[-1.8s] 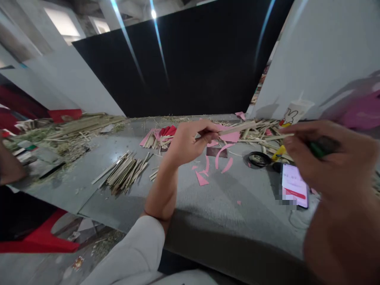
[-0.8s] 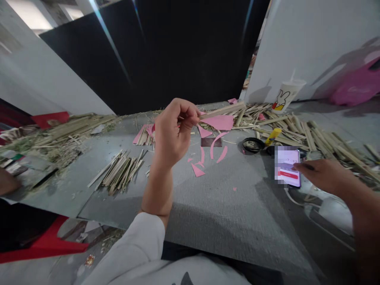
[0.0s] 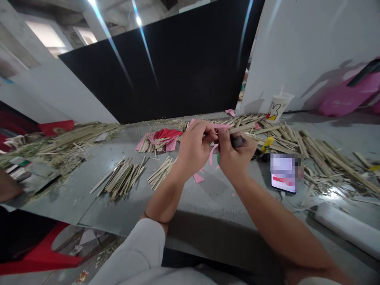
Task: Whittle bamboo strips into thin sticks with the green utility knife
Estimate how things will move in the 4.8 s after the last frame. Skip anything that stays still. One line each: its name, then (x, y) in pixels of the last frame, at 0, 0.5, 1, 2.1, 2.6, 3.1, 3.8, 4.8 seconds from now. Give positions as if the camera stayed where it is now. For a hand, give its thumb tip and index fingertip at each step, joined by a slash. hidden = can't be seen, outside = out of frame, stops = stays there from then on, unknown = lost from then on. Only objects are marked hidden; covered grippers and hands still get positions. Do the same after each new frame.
green utility knife: (232, 145) (226, 148) (230, 144) (232, 143) (234, 143) (234, 151) (231, 152) (221, 149)
flat green-backed bamboo strip: (218, 133) (232, 129) (216, 136) (220, 136) (216, 136) (209, 136) (215, 139) (210, 132)
left hand: (213, 133)/(214, 140) (188, 120)/(187, 132) (198, 134)/(200, 135) (221, 140)/(218, 142) (230, 144)/(214, 132) (221, 128)/(212, 134) (240, 153)/(219, 146) (211, 132)/(211, 134)
right hand: (220, 126)/(220, 146) (233, 115)/(233, 130) (214, 128)/(220, 140) (213, 130)/(222, 138) (214, 128)/(220, 135) (220, 139)/(225, 137) (231, 134)/(217, 118) (212, 134)/(220, 152)

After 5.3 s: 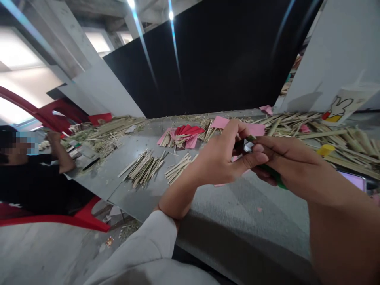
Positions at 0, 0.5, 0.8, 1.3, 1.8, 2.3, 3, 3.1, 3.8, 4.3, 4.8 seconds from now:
green utility knife: (266, 166) (264, 163) (258, 146) (263, 159) (264, 163) (265, 167) (258, 158) (259, 159) (262, 162) (265, 163) (264, 165)
flat green-backed bamboo strip: (246, 141) (248, 140) (245, 139) (248, 139) (243, 137) (243, 140) (249, 146) (250, 146) (253, 148) (254, 141) (253, 144)
left hand: (274, 166)/(244, 143) (276, 161)/(244, 143) (271, 148)/(239, 141) (266, 148)/(246, 141) (269, 142)/(239, 139) (279, 153)/(244, 142) (266, 158)/(247, 147) (264, 160)/(249, 147) (276, 165)/(252, 150) (270, 156)/(255, 142) (278, 164)/(251, 143)

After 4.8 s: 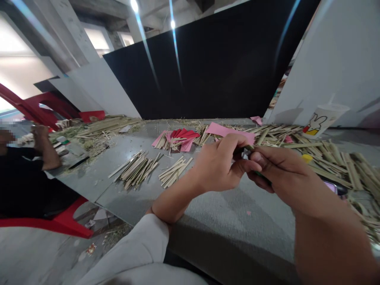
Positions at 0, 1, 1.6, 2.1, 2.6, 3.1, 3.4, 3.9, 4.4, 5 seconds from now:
green utility knife: (254, 168) (250, 149) (247, 162) (249, 163) (245, 148) (237, 150) (240, 152) (249, 147) (241, 151) (237, 144)
flat green-backed bamboo strip: (245, 149) (237, 146) (238, 149) (242, 148) (238, 146) (231, 147) (235, 148) (241, 145) (236, 146) (233, 143)
left hand: (266, 167)/(243, 148) (265, 161)/(233, 146) (265, 173)/(236, 150) (263, 164)/(239, 148) (263, 160)/(234, 146) (258, 161)/(232, 147) (260, 166)/(235, 147) (264, 158)/(236, 146) (264, 163)/(236, 146) unknown
right hand: (246, 152)/(258, 176) (246, 146)/(256, 169) (236, 160)/(254, 173) (242, 154)/(258, 173) (244, 151)/(254, 167) (239, 156)/(249, 170) (238, 158)/(252, 169) (244, 144)/(258, 166) (240, 155)/(254, 168) (237, 150)/(249, 160)

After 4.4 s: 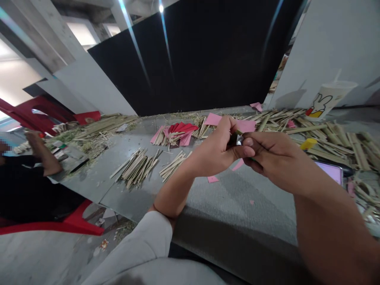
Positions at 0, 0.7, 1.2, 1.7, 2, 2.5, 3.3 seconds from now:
green utility knife: (241, 141) (236, 134) (231, 138) (237, 131) (242, 143) (243, 150) (243, 145)
flat green-backed bamboo strip: (235, 136) (231, 133) (229, 131) (232, 130) (238, 135) (239, 142) (236, 138)
right hand: (240, 146)/(256, 158) (236, 141)/(250, 151) (231, 143)/(243, 153) (239, 134)/(254, 146) (238, 148)/(258, 160) (241, 153)/(258, 169) (242, 144)/(257, 162)

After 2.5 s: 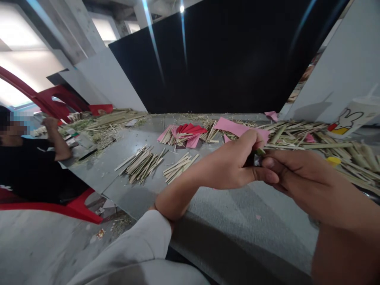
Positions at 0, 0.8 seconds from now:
left hand: (298, 189)/(252, 153) (295, 176)/(251, 149)
right hand: (256, 164)/(274, 185) (258, 154)/(274, 177)

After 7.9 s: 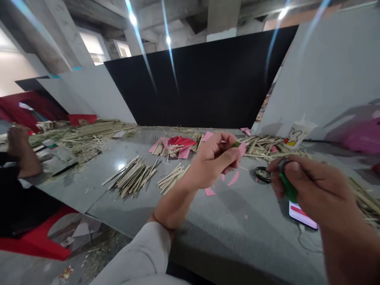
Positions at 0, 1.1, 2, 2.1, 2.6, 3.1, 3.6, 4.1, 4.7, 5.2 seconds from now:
green utility knife: (287, 182) (263, 177) (258, 171) (258, 172) (253, 169) (255, 170) (251, 170) (248, 168) (255, 172) (251, 173)
flat green-backed bamboo strip: (232, 147) (241, 158) (235, 150) (235, 150) (233, 147) (234, 149) (232, 150) stops
left hand: (250, 149)/(232, 148) (262, 174)/(238, 160) (261, 157)/(234, 152) (260, 157)/(233, 152) (254, 150)/(230, 150) (258, 156)/(232, 149) (259, 159)/(231, 152) (255, 154)/(230, 151) (260, 159)/(236, 150) (257, 158)/(229, 152)
right hand: (275, 162)/(266, 172) (246, 164)/(254, 181) (239, 152)/(247, 170) (238, 153)/(248, 170) (235, 146)/(240, 162) (236, 152)/(244, 168) (234, 154)/(244, 170) (231, 147)/(240, 166) (236, 155)/(246, 168) (232, 152)/(242, 169)

